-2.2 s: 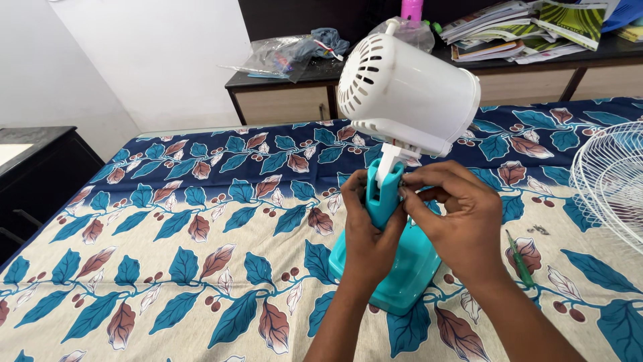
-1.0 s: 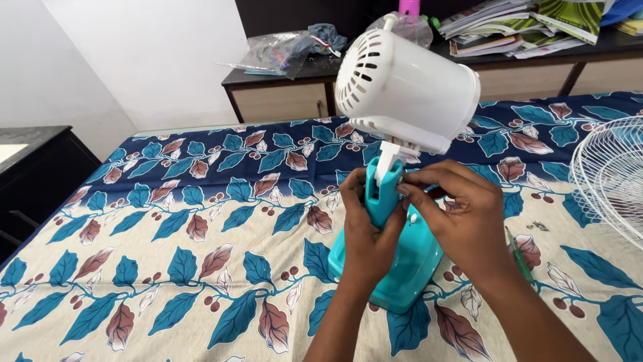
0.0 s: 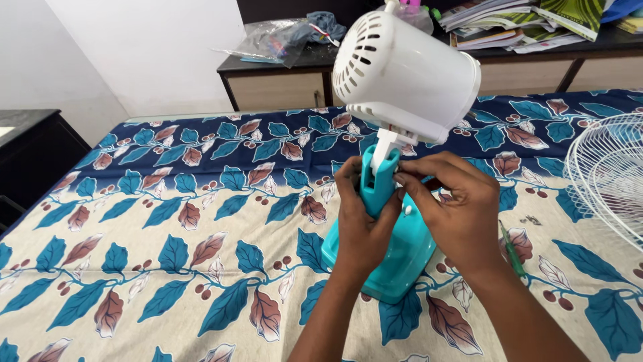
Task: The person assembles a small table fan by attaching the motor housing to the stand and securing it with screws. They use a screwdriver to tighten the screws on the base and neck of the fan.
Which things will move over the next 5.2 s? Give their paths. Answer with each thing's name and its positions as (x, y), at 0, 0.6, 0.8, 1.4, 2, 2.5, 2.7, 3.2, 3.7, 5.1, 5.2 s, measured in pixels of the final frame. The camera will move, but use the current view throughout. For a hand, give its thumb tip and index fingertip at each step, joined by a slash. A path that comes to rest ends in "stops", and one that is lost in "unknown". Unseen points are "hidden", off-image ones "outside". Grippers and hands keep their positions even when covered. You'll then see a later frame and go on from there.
right hand: (401, 178)/(402, 163) (401, 180)/(402, 163) (401, 178)/(404, 164) (402, 180)/(404, 166) (401, 181)/(403, 169) (401, 183)/(402, 171) (399, 182)/(402, 173) (399, 181)/(403, 170) (404, 176)/(405, 169) (388, 192)/(390, 170) (390, 188)/(392, 169)

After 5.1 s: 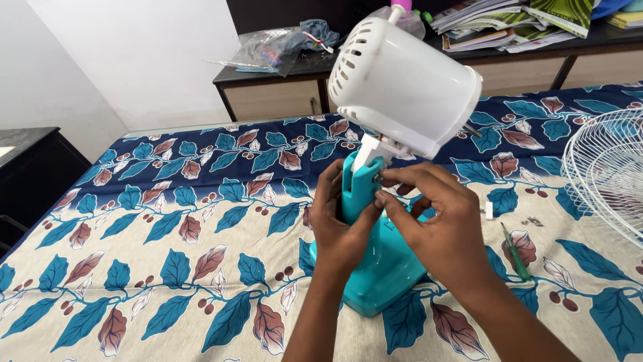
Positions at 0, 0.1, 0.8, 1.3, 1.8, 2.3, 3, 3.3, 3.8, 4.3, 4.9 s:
teal and white table fan: (365, 167) (366, 165) (372, 170) (383, 169) (383, 173) (382, 171) (374, 172) (364, 177) (365, 175) (378, 164) (359, 152)
green screwdriver: (514, 253) (514, 253) (514, 253) (514, 253) (514, 253) (514, 253) (515, 240) (514, 253) stops
small metal screw: (378, 179) (379, 178) hidden hidden hidden (394, 183) (388, 183) hidden hidden hidden hidden
left hand: (384, 198)/(350, 160) (385, 199)/(351, 160) (397, 201)/(361, 166) (410, 198)/(366, 164) (411, 202)/(368, 166) (410, 199)/(365, 166) (400, 195)/(358, 173) (395, 196)/(345, 183) (391, 211)/(375, 178) (416, 208)/(401, 189) (399, 148)/(367, 152)
right hand: (383, 198)/(383, 176) (384, 194)/(386, 175) (387, 191)/(392, 181) (397, 185)/(401, 181) (403, 201)/(405, 182) (400, 194)/(402, 179) (501, 238)/(507, 231) (509, 261)/(516, 245) (513, 262)/(505, 243) (511, 261)/(502, 243) (513, 255)/(508, 249)

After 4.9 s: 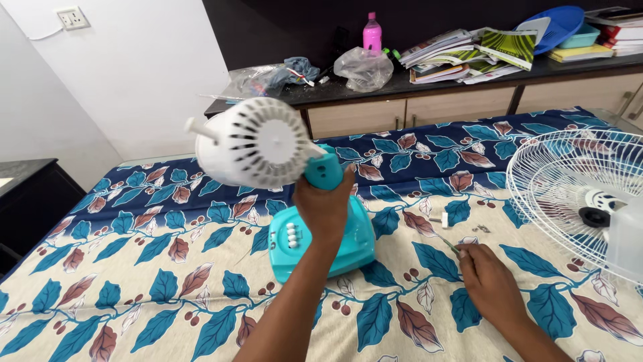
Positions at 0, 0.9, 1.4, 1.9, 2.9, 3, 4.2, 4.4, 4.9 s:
teal and white table fan: (321, 169) (334, 179) stops
green screwdriver: (461, 254) (459, 249) (360, 194) (354, 191) (348, 190) (352, 197) (345, 187) (338, 188) (347, 183)
left hand: (354, 164)/(329, 169) (371, 180)/(335, 171) (356, 205)/(336, 193) stops
right hand: (463, 256)/(461, 252) (449, 250)/(453, 238) (362, 204)/(366, 191) (356, 199)/(358, 185) (355, 191)/(344, 195) (349, 196)/(352, 191) (347, 187)/(345, 202) (344, 190)/(335, 201) (360, 198)/(364, 189)

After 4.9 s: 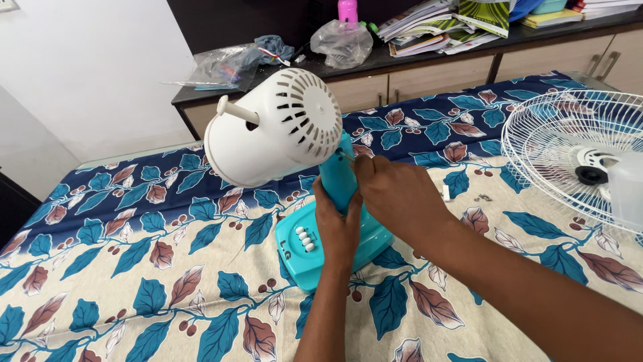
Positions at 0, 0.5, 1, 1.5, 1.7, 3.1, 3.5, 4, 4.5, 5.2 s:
green screwdriver: (356, 164) (349, 169) (355, 167) (348, 171) (357, 181) (356, 166) (362, 171) (360, 166) (357, 163) (353, 163)
right hand: (367, 180)/(370, 169) (352, 174)/(346, 187) (361, 181)/(364, 170) (352, 172)/(339, 187) (347, 179)/(347, 177) (366, 183)/(366, 165) (358, 172)/(357, 184) (360, 169)/(354, 176) (367, 178)/(364, 159) (354, 167)/(345, 185)

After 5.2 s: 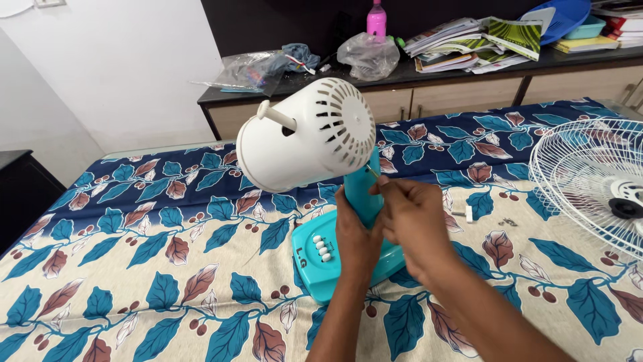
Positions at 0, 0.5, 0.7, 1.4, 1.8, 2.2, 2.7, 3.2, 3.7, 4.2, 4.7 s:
teal and white table fan: (360, 175) (359, 173) (361, 170) (360, 171) (362, 169) (347, 155) (378, 177) (389, 174) (370, 175) stops
green screwdriver: (380, 179) (456, 234) (478, 246) (481, 243) (483, 246) (482, 245) (478, 241) stops
left hand: (387, 208)/(350, 183) (388, 207)/(356, 187) (391, 209)/(363, 193) (396, 179)/(336, 176) (388, 179)/(341, 172) (388, 176)/(338, 150) (371, 247)/(390, 193) (383, 242)/(403, 187) (372, 237)/(387, 188) (393, 195)/(350, 170) (392, 195)/(356, 165)
right hand: (381, 183)/(370, 200) (451, 232)/(447, 243) (466, 241)/(463, 253) (467, 243)/(465, 252) (468, 243)/(466, 254) (468, 241)/(466, 252) (465, 240)/(463, 250) (463, 242)/(461, 251) (464, 240)/(463, 251) (463, 241)/(462, 251) (460, 244)/(461, 242)

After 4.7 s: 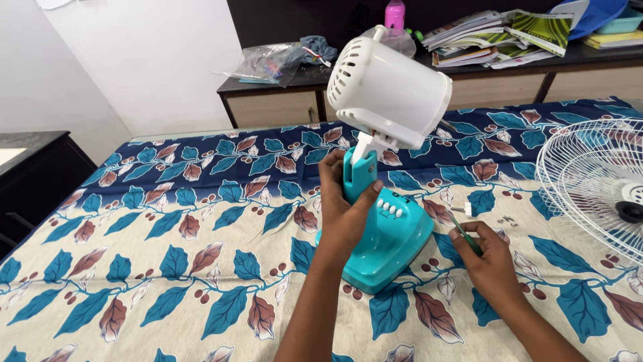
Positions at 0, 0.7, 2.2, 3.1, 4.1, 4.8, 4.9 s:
green screwdriver: (466, 236) (437, 227) (398, 176) (400, 180) (398, 178) stops
left hand: (381, 183)/(349, 153) (380, 184)/(350, 155) (381, 184)/(353, 159) (371, 178)/(354, 161) stops
right hand: (451, 235)/(453, 234) (433, 232)/(426, 221) (410, 197)/(396, 165) (405, 197)/(396, 173) (402, 191)/(397, 177) (393, 174)/(390, 194) (395, 173)/(390, 194)

